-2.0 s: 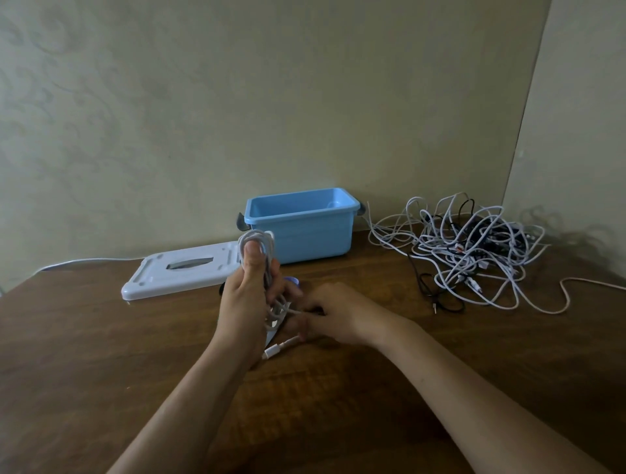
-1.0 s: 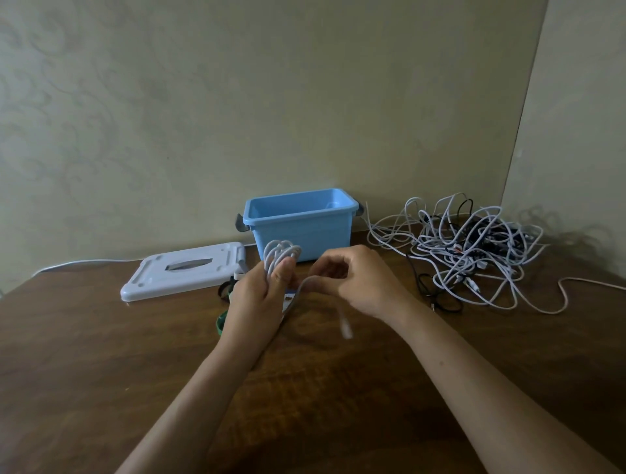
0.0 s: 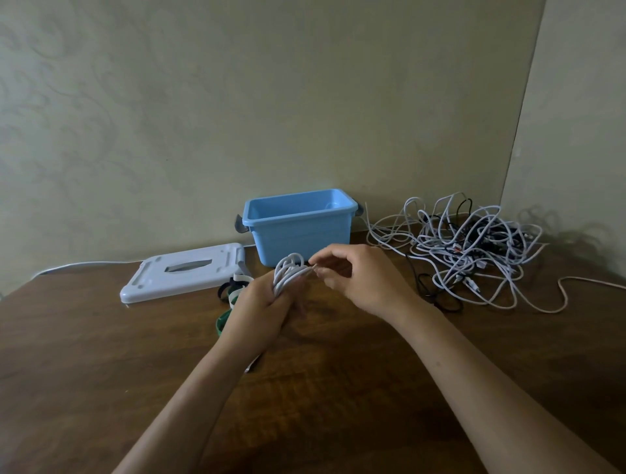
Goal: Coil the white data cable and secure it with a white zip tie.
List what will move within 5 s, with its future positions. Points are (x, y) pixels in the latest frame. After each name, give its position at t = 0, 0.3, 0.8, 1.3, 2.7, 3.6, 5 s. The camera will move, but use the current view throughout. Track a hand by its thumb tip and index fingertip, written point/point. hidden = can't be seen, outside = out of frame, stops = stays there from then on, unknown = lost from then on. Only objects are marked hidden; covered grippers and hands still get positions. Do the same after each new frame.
white data cable: (288, 275) (300, 280) (300, 281) (301, 288) (290, 278) (214, 288) (247, 286)
white cable tie: hidden (245, 288) (245, 288) (245, 288) (245, 288) (245, 288) (275, 275)
gray cable tie: (253, 364) (253, 364) (253, 364) (253, 364) (253, 364) (253, 364) (267, 343)
left hand: (300, 274)/(305, 286) (309, 288)/(309, 309) (314, 295)/(316, 304) (322, 306)/(280, 239) (282, 290)/(280, 285) (222, 297)/(209, 308) (263, 292)/(265, 301)
right hand: (316, 271)/(310, 260) (290, 281)/(290, 268) (286, 283)/(287, 263) (290, 277)/(305, 279) (296, 260)/(290, 248) (289, 312)/(279, 300) (296, 276)/(288, 278)

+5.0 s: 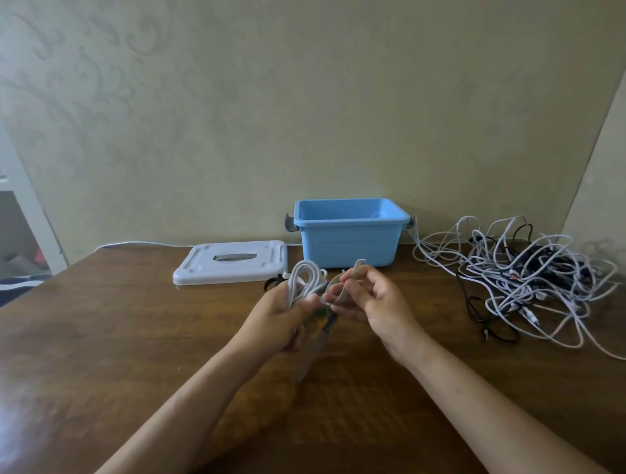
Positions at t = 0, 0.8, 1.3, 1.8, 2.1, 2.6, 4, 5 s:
white data cable: (302, 284) (333, 318) (307, 300) (295, 280) (335, 270) (356, 277) (377, 316) (378, 329)
white cable tie: (344, 279) (355, 285) (376, 300) (396, 279) (366, 288) (352, 301) (371, 283) (365, 287)
gray cable tie: (318, 344) (329, 359) (305, 341) (311, 331) (297, 366) stops
left hand: (317, 292)/(317, 302) (342, 332)/(337, 327) (319, 309)/(320, 313) (307, 289)/(306, 294) (349, 279)/(344, 290) (366, 283)/(371, 294) (374, 292)/(365, 326) (374, 307)/(370, 315)
right hand: (348, 281)/(339, 282) (358, 284)/(351, 281) (384, 280)/(376, 277) (394, 257)/(386, 253) (365, 276)/(366, 269) (349, 283)/(352, 281) (367, 287)/(367, 259) (364, 283)/(362, 280)

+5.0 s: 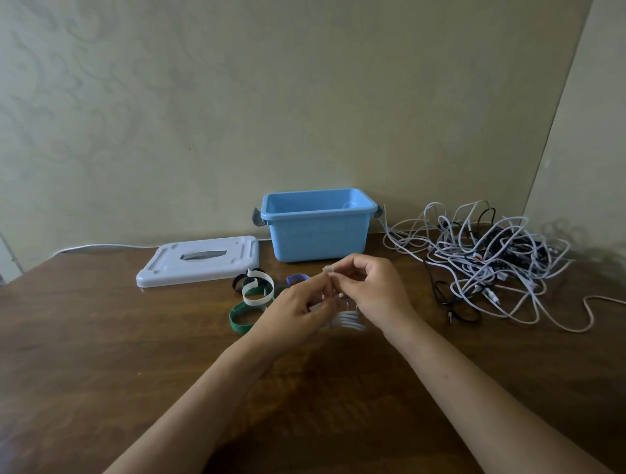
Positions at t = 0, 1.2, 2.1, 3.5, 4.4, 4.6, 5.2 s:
white data cable: (342, 319) (331, 312) (307, 295) (320, 294) (310, 296) (313, 296) (320, 291)
white cable tie: (331, 278) (331, 273) (298, 276) (317, 279) (308, 294) (311, 294) (314, 281)
left hand: (338, 297)/(334, 306) (330, 294)/(322, 300) (304, 276)/(301, 286) (317, 277)/(317, 282) (311, 276)/(307, 280) (312, 277)/(309, 283) (316, 281)/(317, 287)
right hand: (329, 274)/(327, 270) (329, 261)/(328, 267) (302, 315)/(307, 276) (310, 294)/(320, 291) (309, 305)/(310, 284) (310, 302)/(312, 281) (311, 295)/(319, 287)

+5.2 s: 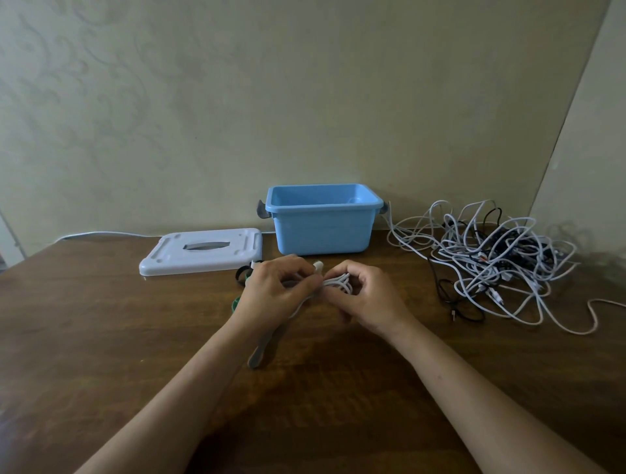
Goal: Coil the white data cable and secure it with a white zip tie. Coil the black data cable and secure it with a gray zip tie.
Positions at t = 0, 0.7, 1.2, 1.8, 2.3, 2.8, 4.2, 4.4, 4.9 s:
white data cable: (325, 284) (324, 284) (324, 282) (325, 289) (321, 285) (321, 267) (348, 271) (325, 265) (317, 263)
white cable tie: (319, 275) (317, 275) (322, 278) (326, 286) (326, 284) (318, 266) (348, 267) (324, 260) (316, 262)
gray cable tie: (261, 349) (261, 349) (261, 349) (261, 349) (261, 349) (261, 349) (290, 337) (282, 335) (282, 339)
bunch of colored cable ties: (243, 282) (243, 282) (243, 282) (243, 282) (243, 282) (243, 282) (230, 284) (222, 282) (224, 283)
left hand: (321, 275)/(321, 281) (321, 274)/(318, 280) (324, 280)/(325, 275) (324, 285)/(323, 279) (329, 290)/(325, 284) (324, 266)/(316, 270) (279, 287)/(275, 284) (273, 290)/(268, 281) (288, 286)/(290, 280)
right hand: (315, 288)/(323, 281) (315, 292)/(322, 284) (318, 288)/(324, 290) (324, 287)/(323, 286) (330, 284)/(325, 285) (326, 258)/(325, 251) (345, 262)/(352, 258) (324, 255)/(334, 251) (359, 264)/(357, 251)

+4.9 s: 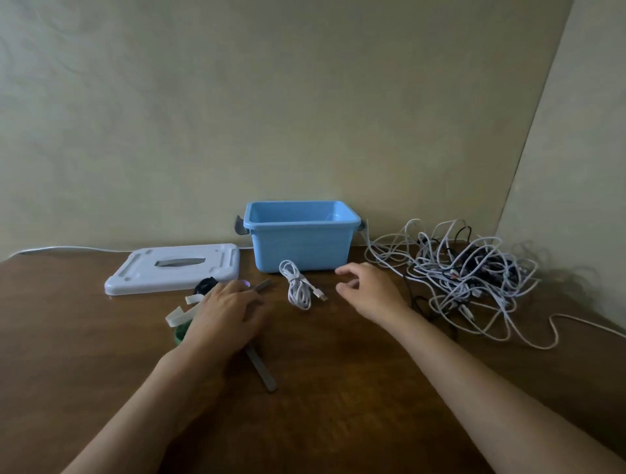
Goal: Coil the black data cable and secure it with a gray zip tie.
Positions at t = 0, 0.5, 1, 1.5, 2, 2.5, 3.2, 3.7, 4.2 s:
black data cable: (426, 309) (432, 316) (403, 274) (393, 293) (296, 286) (310, 271) (285, 304) (266, 321) (294, 323)
left hand: (265, 306)/(268, 298) (293, 313)/(289, 323) (294, 310)/(302, 304) (310, 297)/(310, 298) (264, 287)/(279, 287) (275, 275)/(270, 290) (287, 270)/(293, 293) (244, 243)/(246, 275) (291, 291)/(297, 312)
right hand: (337, 281)/(336, 268) (434, 335)/(416, 316) (389, 277)/(388, 275) (297, 316)/(308, 290) (305, 295)/(301, 284) (324, 276)/(320, 282) (286, 316)/(290, 328) (305, 317)/(311, 333) (344, 259)/(337, 282)

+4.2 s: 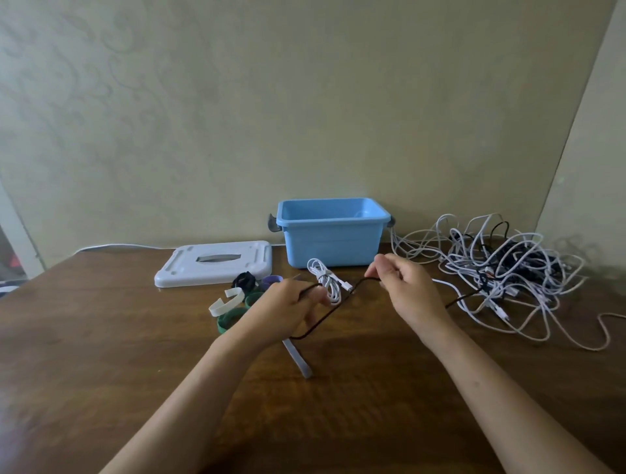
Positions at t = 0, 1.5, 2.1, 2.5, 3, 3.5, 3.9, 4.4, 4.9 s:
black data cable: (329, 313) (317, 295) (304, 290) (296, 283) (295, 283) (341, 288) (320, 279) (320, 271) (329, 280)
left hand: (323, 285)/(329, 305) (308, 261)/(310, 286) (304, 253)/(312, 280) (295, 243)/(308, 269) (288, 240)/(309, 262) (331, 280)/(328, 296) (309, 265)/(303, 277) (312, 264)/(311, 287) (336, 276)/(338, 294)
right hand: (375, 254)/(368, 276) (321, 304)/(324, 315) (310, 327)/(322, 352) (332, 316)/(343, 345) (322, 324)/(343, 352) (367, 278)/(362, 295) (350, 287)/(354, 298) (346, 277)/(337, 291) (338, 277)/(332, 293)

